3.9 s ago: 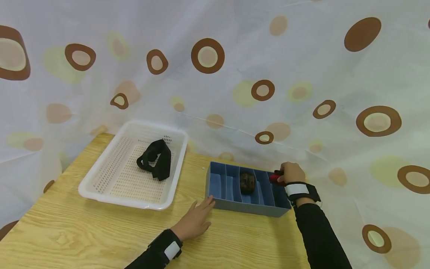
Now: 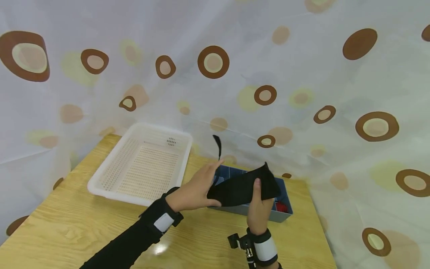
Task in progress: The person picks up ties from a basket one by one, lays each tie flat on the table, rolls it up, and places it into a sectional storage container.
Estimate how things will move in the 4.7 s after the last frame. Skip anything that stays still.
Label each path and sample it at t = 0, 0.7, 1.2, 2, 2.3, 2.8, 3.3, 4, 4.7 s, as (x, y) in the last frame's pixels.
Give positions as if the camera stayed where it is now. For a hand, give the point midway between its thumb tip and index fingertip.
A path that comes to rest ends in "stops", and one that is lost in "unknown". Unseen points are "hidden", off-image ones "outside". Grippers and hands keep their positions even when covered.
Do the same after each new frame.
black necktie: (242, 188) (268, 217) (212, 212) (237, 205) (247, 206) (250, 235) (241, 247) (237, 243) (232, 237)
left hand: (228, 181) (198, 188) (234, 182) (222, 160) (215, 181) (205, 220) (191, 231) (193, 225) (186, 227)
right hand: (263, 174) (311, 208) unknown

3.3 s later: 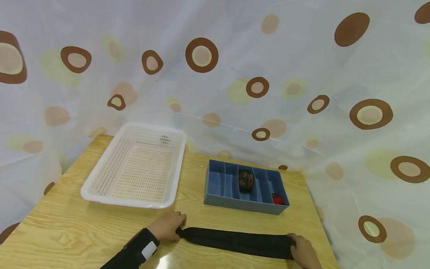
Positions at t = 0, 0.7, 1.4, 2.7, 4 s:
black necktie: (239, 242) (234, 238) (229, 233) (229, 228) (238, 231)
left hand: (188, 229) (189, 223) (182, 225) (180, 223) (193, 221)

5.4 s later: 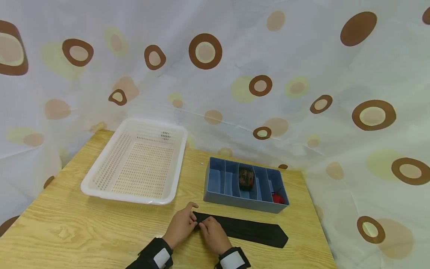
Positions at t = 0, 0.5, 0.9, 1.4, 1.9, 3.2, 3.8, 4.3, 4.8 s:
black necktie: (241, 229) (240, 229) (241, 229) (240, 227) (239, 228) (245, 229) (248, 233) (247, 234) (220, 225)
left hand: (203, 211) (205, 209) (205, 205) (208, 210) (209, 211) (213, 209) (225, 217) (216, 212) (222, 216)
right hand: (205, 222) (211, 217) (208, 216) (209, 215) (208, 216) (220, 219) (226, 220) (225, 225) (226, 226)

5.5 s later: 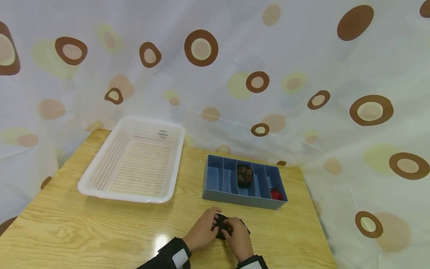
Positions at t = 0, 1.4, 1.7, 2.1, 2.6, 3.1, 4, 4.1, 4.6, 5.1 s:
black necktie: (222, 226) (226, 229) (219, 228) (213, 224) (210, 217) (211, 215) (217, 172) (214, 175) (212, 181) (213, 181)
left hand: (224, 215) (232, 223) (219, 219) (221, 218) (218, 207) (217, 205) (216, 198) stops
right hand: (227, 223) (232, 217) (230, 220) (222, 217) (220, 211) (220, 209) (227, 169) (225, 171) (219, 180) (220, 176)

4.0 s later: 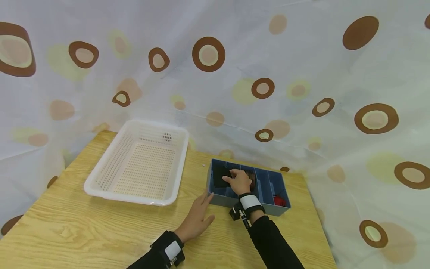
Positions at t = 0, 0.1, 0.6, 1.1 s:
black necktie: (220, 176) (217, 179) (215, 185) (216, 185)
right hand: (231, 173) (228, 175) (222, 184) (223, 180)

